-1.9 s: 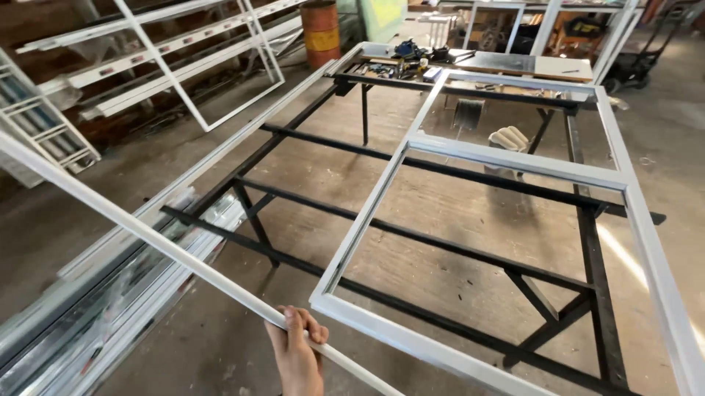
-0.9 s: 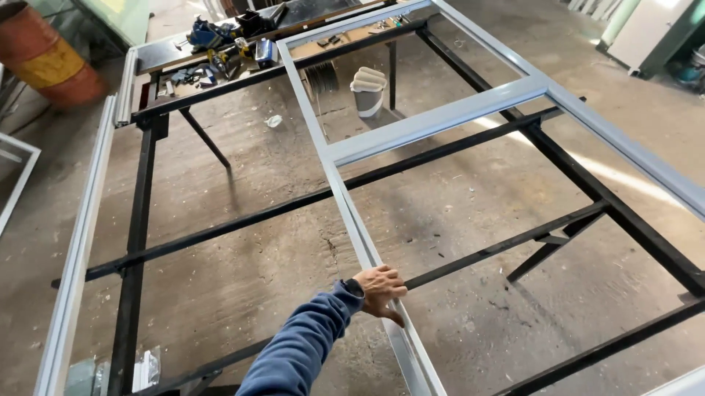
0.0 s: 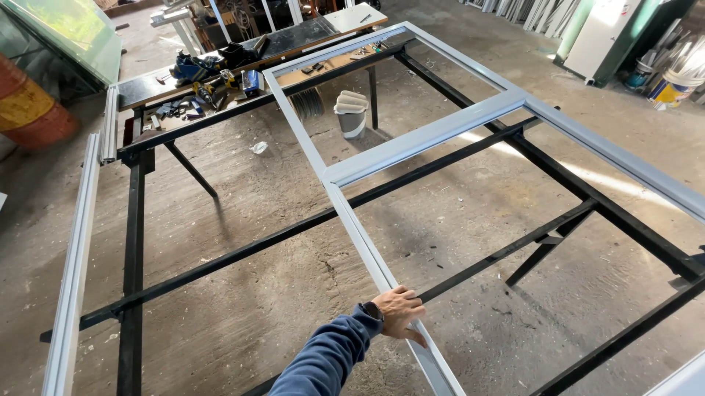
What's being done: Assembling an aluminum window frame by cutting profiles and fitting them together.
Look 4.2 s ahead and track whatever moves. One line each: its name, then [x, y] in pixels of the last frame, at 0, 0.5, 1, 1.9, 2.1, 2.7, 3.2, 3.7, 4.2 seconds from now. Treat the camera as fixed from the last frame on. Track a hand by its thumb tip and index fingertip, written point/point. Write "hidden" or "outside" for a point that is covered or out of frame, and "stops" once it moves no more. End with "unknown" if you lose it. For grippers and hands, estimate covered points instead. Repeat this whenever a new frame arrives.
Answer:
long white aluminum strip: [389, 288] [393, 294] [404, 299] [426, 317] [425, 317] [417, 313] [444, 325] outside outside
left hand: [423, 350]/[413, 316] [418, 345]/[414, 313] [421, 345]/[420, 320] outside outside outside outside outside outside

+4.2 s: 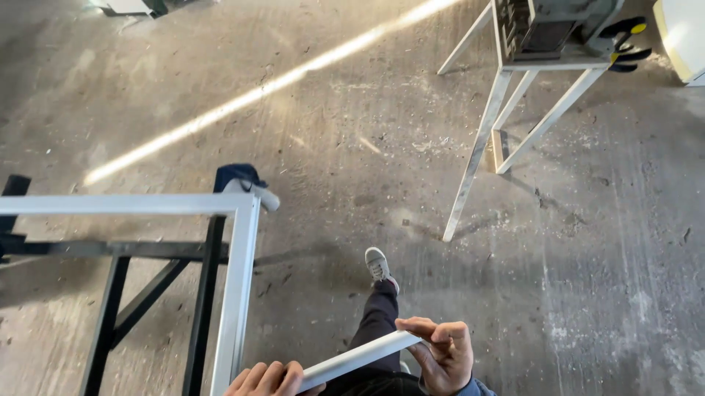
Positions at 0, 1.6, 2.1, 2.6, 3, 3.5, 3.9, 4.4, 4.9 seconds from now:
long white aluminum strip: [319, 373] hidden outside outside outside outside outside outside outside

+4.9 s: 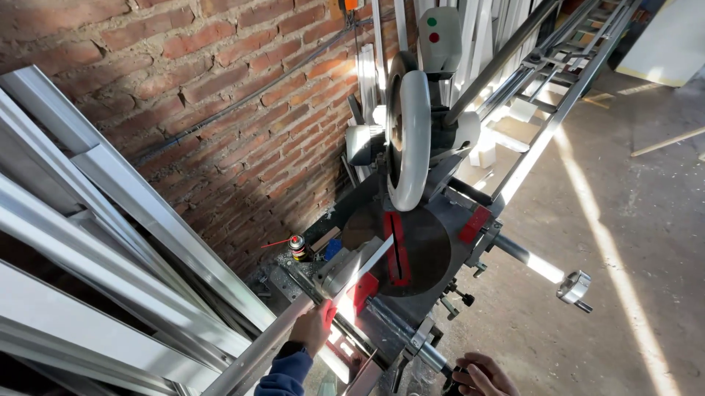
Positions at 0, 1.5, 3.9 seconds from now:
right hand: [474, 362]/[468, 356] [482, 338]/[473, 332] [637, 117]/[611, 150]

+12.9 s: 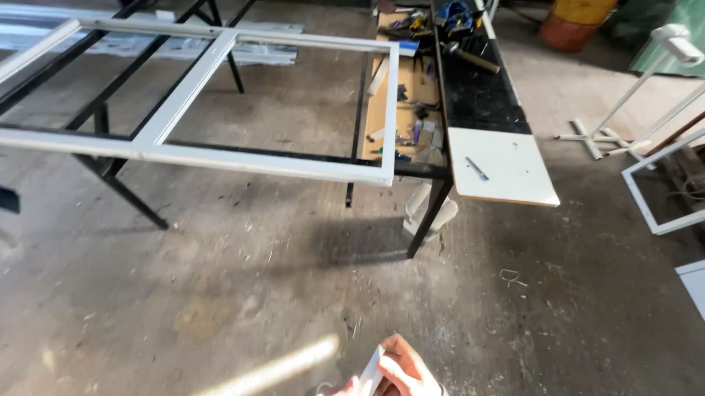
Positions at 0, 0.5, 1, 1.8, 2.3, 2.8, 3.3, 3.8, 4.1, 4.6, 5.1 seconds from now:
long white aluminum strip: [371, 374] hidden hidden [436, 190] [442, 193] [438, 194] [436, 192] [429, 197] [426, 213] [402, 233] [380, 270]
small thin metal file: [477, 168] [477, 168] [465, 159] [451, 188] [444, 178] [442, 178] [437, 170] [423, 168] [424, 189] [405, 212] hidden
right hand: [390, 345]/[385, 344] [423, 225]/[416, 219] [474, 176]/[472, 172] [459, 200]/[460, 201] [454, 192]/[454, 190] [455, 190]/[453, 184] [451, 186]/[449, 179] [437, 184]/[434, 178] [437, 201]/[434, 204] [419, 217]/[417, 225] [393, 240]/[388, 238]

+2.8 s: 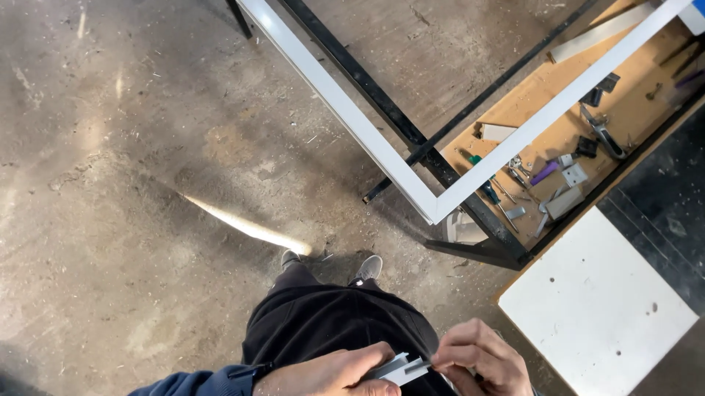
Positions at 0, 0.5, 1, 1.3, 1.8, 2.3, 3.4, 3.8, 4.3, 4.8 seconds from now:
long white aluminum strip: [397, 372] [393, 373] [380, 366] [369, 362] [310, 365] [265, 361] [236, 368] outside outside [210, 392]
small thin metal file: [420, 367] [417, 364] [393, 349] [388, 347] [331, 353] hidden hidden [202, 394] outside [218, 361]
left hand: [395, 385]/[404, 368] [391, 389]/[401, 368] [377, 381]/[390, 359] [353, 375]/[366, 361] [290, 370]/[313, 360] [244, 343]/[268, 364] [202, 378]/[232, 351] outside/[203, 393] outside outside/[206, 390]
right hand: [440, 367]/[444, 360] [435, 366]/[439, 361] [418, 348]/[421, 342] [407, 352]/[403, 347] [362, 352]/[355, 350] [312, 340]/[309, 333] [304, 339]/[291, 335] [261, 390]/[244, 378] [219, 393]/[198, 382] [272, 351]/[264, 344]

